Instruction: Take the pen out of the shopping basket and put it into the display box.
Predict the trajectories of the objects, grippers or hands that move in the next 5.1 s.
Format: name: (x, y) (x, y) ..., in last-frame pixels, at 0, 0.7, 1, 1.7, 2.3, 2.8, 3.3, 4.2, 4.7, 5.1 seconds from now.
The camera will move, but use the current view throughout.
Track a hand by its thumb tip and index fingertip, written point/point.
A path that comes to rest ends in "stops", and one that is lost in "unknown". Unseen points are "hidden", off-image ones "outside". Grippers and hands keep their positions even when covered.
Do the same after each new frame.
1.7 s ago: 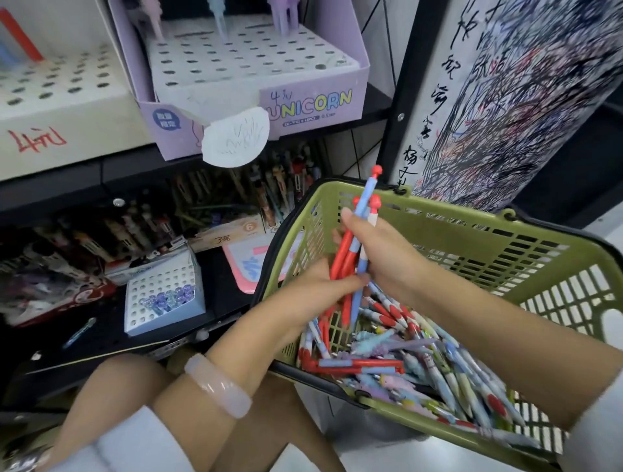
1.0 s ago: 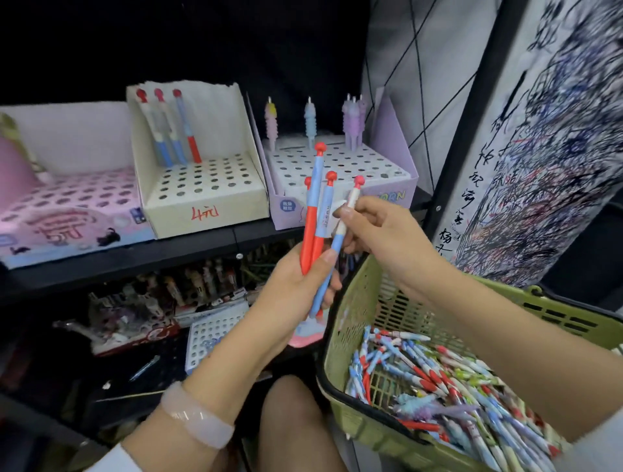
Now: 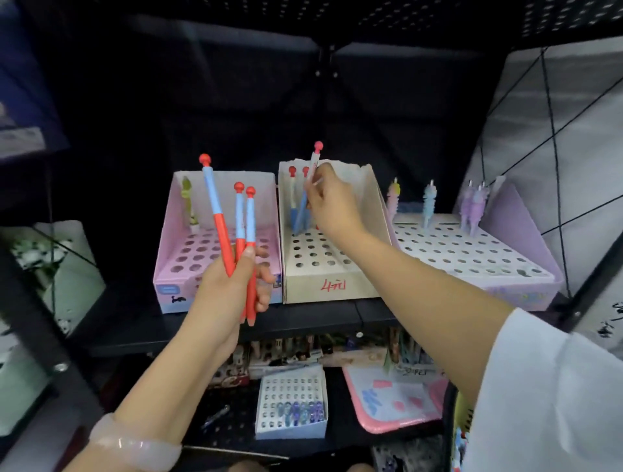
white and blue pen with red ball top: (308, 187) (292, 205) stops
red and blue pen with ball top: (251, 248) (273, 235) (358, 167) (332, 197) (331, 205) (330, 211) (330, 211) hidden hidden hidden
red and blue pen with ball top: (239, 234) (265, 221) (265, 226) (267, 232) (321, 186) (328, 187) (319, 201) stops
red and blue pen with ball top: (218, 216) (245, 203) (245, 209) (244, 217) (247, 212) (244, 215) (268, 217) (335, 201) stops
left hand: (251, 243)/(265, 251) (272, 234)/(287, 236) (270, 240)/(286, 243) (267, 251)/(283, 246) (270, 250)/(283, 249) (239, 235)/(252, 263) (267, 243)/(275, 252) (264, 245)/(268, 219) (360, 276)/(374, 258) (470, 422)/(478, 413)
right hand: (305, 178)/(307, 183) (271, 217)/(267, 228) (359, 152)/(359, 162) (334, 198)/(336, 206) (323, 169)/(315, 181) (329, 176)/(329, 185) (290, 190)/(287, 204) (332, 204)/(331, 215) (364, 218)/(356, 217) (493, 422)/(484, 426)

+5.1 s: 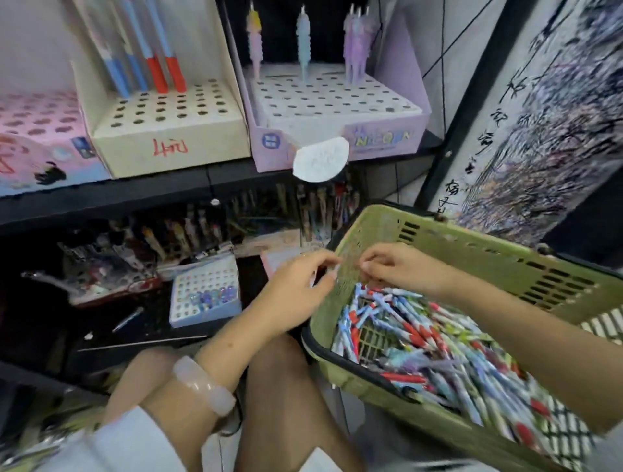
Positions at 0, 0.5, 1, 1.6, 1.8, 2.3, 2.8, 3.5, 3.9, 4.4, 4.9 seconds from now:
red and blue pen with ball top: hidden hidden hidden (416, 231) (426, 196) (432, 155) (409, 135) (374, 208) (341, 180) outside outside
red and blue pen with ball top: hidden hidden hidden (411, 267) (411, 249) (401, 219) (375, 193) (357, 203) (323, 184) (104, 112) (27, 85)
blue, white and red retractable pen: hidden hidden hidden (383, 300) (390, 288) (376, 218) (346, 205) (342, 238) (308, 233) (124, 184) (62, 168)
blue, white and red retractable pen: hidden hidden hidden hidden hidden hidden hidden hidden (294, 200) (92, 133) (20, 118)
blue, white and red retractable pen: hidden hidden hidden hidden hidden hidden hidden hidden hidden (73, 125) outside
left hand: (336, 267)/(346, 258) (352, 273)/(362, 271) (349, 274)/(362, 272) (377, 269)/(378, 238) (394, 298)/(378, 231) (389, 253)/(392, 195) (367, 230)/(365, 200) (364, 233)/(375, 211) (323, 209)/(331, 218) (122, 135)/(126, 141) (56, 115)/(61, 121)
right hand: (362, 265)/(358, 270) (338, 332)/(341, 336) (334, 330)/(333, 333) (370, 272)/(364, 270) (368, 253)/(363, 252) (363, 215)/(348, 212) (345, 173)/(328, 218) (376, 175)/(339, 196) (353, 156)/(341, 160) outside outside

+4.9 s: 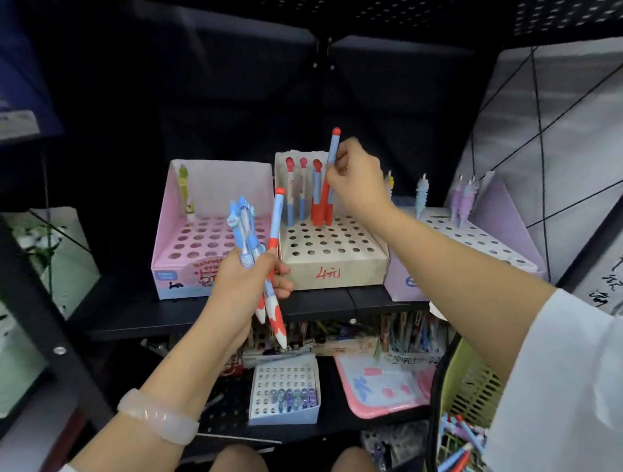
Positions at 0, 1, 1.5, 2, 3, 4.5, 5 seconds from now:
red and blue pen with ball top: (328, 177) (322, 191) (319, 197) (319, 197) hidden hidden hidden
red and blue pen with ball top: (274, 236) (301, 212) (345, 186) (333, 192) hidden hidden hidden
blue, white and red retractable pen: (267, 287) (272, 284) (273, 288) (272, 289) (209, 171) (177, 178) (177, 178)
blue, white and red retractable pen: (253, 251) (259, 253) (259, 252) (261, 255) (152, 234) (210, 174) (230, 192)
blue, white and red retractable pen: (242, 243) (249, 248) (252, 247) (256, 255) (135, 251) (132, 246) (145, 250)
left hand: (272, 249)/(278, 255) (279, 244)/(286, 248) (276, 244)/(278, 257) (279, 242)/(282, 268) (157, 225)/(172, 234) (158, 228)/(174, 234) (169, 242)/(186, 249)
right hand: (326, 162)/(333, 161) (301, 191)/(298, 207) (346, 174)/(350, 180) (316, 205)/(317, 214) (239, 140)/(230, 148) (215, 129)/(222, 135) (223, 177)/(236, 173)

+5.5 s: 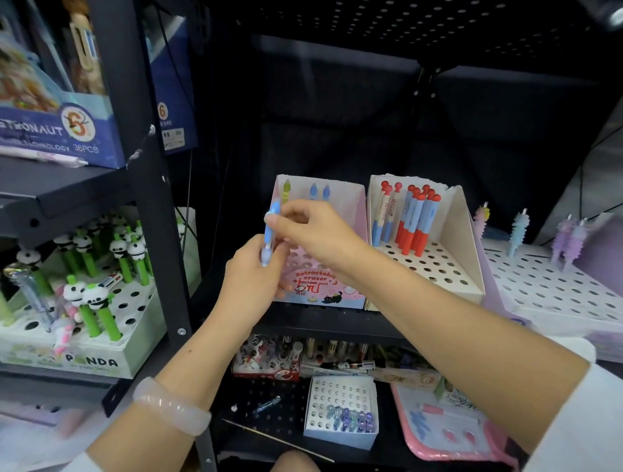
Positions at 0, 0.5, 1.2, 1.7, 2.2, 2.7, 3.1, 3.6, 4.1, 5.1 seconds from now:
blue, white and red retractable pen: (269, 243) (320, 199) (311, 210) stops
blue, white and red retractable pen: hidden hidden hidden hidden hidden hidden hidden outside outside (555, 427)
blue, white and red retractable pen: hidden hidden hidden hidden hidden hidden hidden outside outside (534, 427)
red and blue pen with ball top: hidden hidden hidden hidden hidden hidden hidden outside outside (509, 418)
green and white retractable pen: hidden hidden hidden hidden hidden hidden hidden outside outside (508, 457)
left hand: (282, 236)/(293, 238) (274, 259)/(273, 232) (285, 262)/(281, 237) (405, 298)/(420, 281) outside outside outside outside outside (518, 391)/(540, 398)
right hand: (265, 213)/(265, 225) (327, 175)/(326, 179) (318, 215)/(315, 218) (409, 257)/(393, 254) outside outside outside outside outside (527, 387)/(505, 390)

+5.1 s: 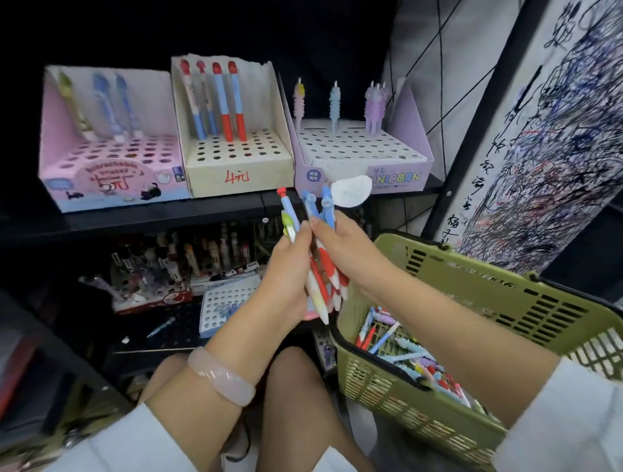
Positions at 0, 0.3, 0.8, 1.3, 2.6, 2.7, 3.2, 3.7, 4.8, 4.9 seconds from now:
blue, white and red retractable pen: (334, 238) (268, 236) (153, 184) (126, 83) hidden hidden hidden hidden hidden hidden
blue, white and red retractable pen: (321, 243) (255, 237) (141, 190) (47, 177) (47, 137) (38, 130) (63, 78) (101, 108) stops
blue, white and red retractable pen: hidden hidden (129, 164) (27, 163) (37, 158) (36, 163) (30, 171) (24, 171) (128, 113) (123, 110)
red and blue pen with ball top: (304, 243) (248, 233) (113, 166) outside (8, 161) (11, 165) (3, 175) outside (12, 169) (15, 166)
green and white retractable pen: (306, 271) (238, 259) (97, 201) outside outside outside outside outside outside outside
left hand: (307, 221)/(326, 222) (250, 205)/(273, 213) (138, 153)/(159, 166) (26, 139)/(55, 150) (46, 139)/(61, 152) (50, 142)/(54, 155) (24, 147)/(43, 152) (11, 148)/(41, 153) (32, 158)/(40, 160) (33, 156)/(46, 155)
right hand: (310, 214)/(302, 225) (239, 188)/(232, 191) (143, 115)/(136, 142) (116, 43)/(128, 56) (35, 68)/(33, 89) (41, 69)/(6, 74) (73, 33)/(63, 42) (96, 90)/(111, 104) (116, 84)/(129, 92) (114, 93)/(127, 104)

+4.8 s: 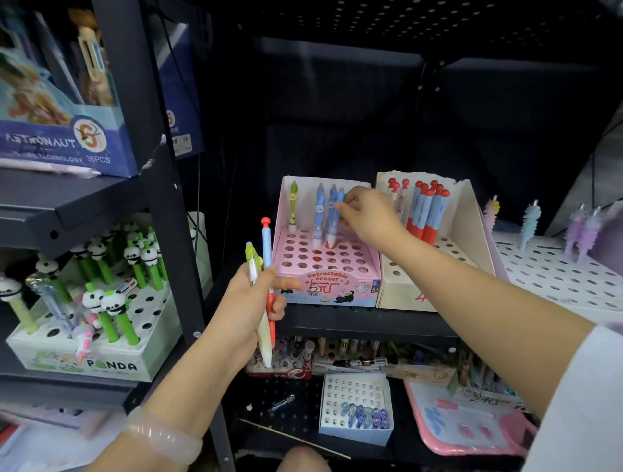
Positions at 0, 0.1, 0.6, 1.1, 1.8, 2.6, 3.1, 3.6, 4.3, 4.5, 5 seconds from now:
red and blue pen with ball top: (269, 277) (272, 275) (333, 272) (452, 209) (438, 210) hidden hidden hidden hidden hidden hidden
green and white retractable pen: (260, 305) (263, 304) (322, 301) (370, 292) (383, 286) (322, 178) (306, 202) (313, 203) hidden hidden hidden
left hand: (275, 263)/(280, 265) (278, 262)/(285, 261) (334, 256)/(342, 255) (366, 260)/(370, 266) (363, 257)/(376, 263) (266, 234)/(268, 218) (279, 242)/(284, 227) (306, 235)/(319, 224) (600, 470)/(622, 471) outside outside
right hand: (337, 198)/(340, 202) (332, 204)/(335, 211) (325, 240)/(332, 256) (453, 188)/(452, 196) (411, 219)/(411, 224) (319, 152)/(328, 148) (303, 187)/(313, 181) (331, 199)/(327, 185) (591, 462)/(576, 450) outside outside

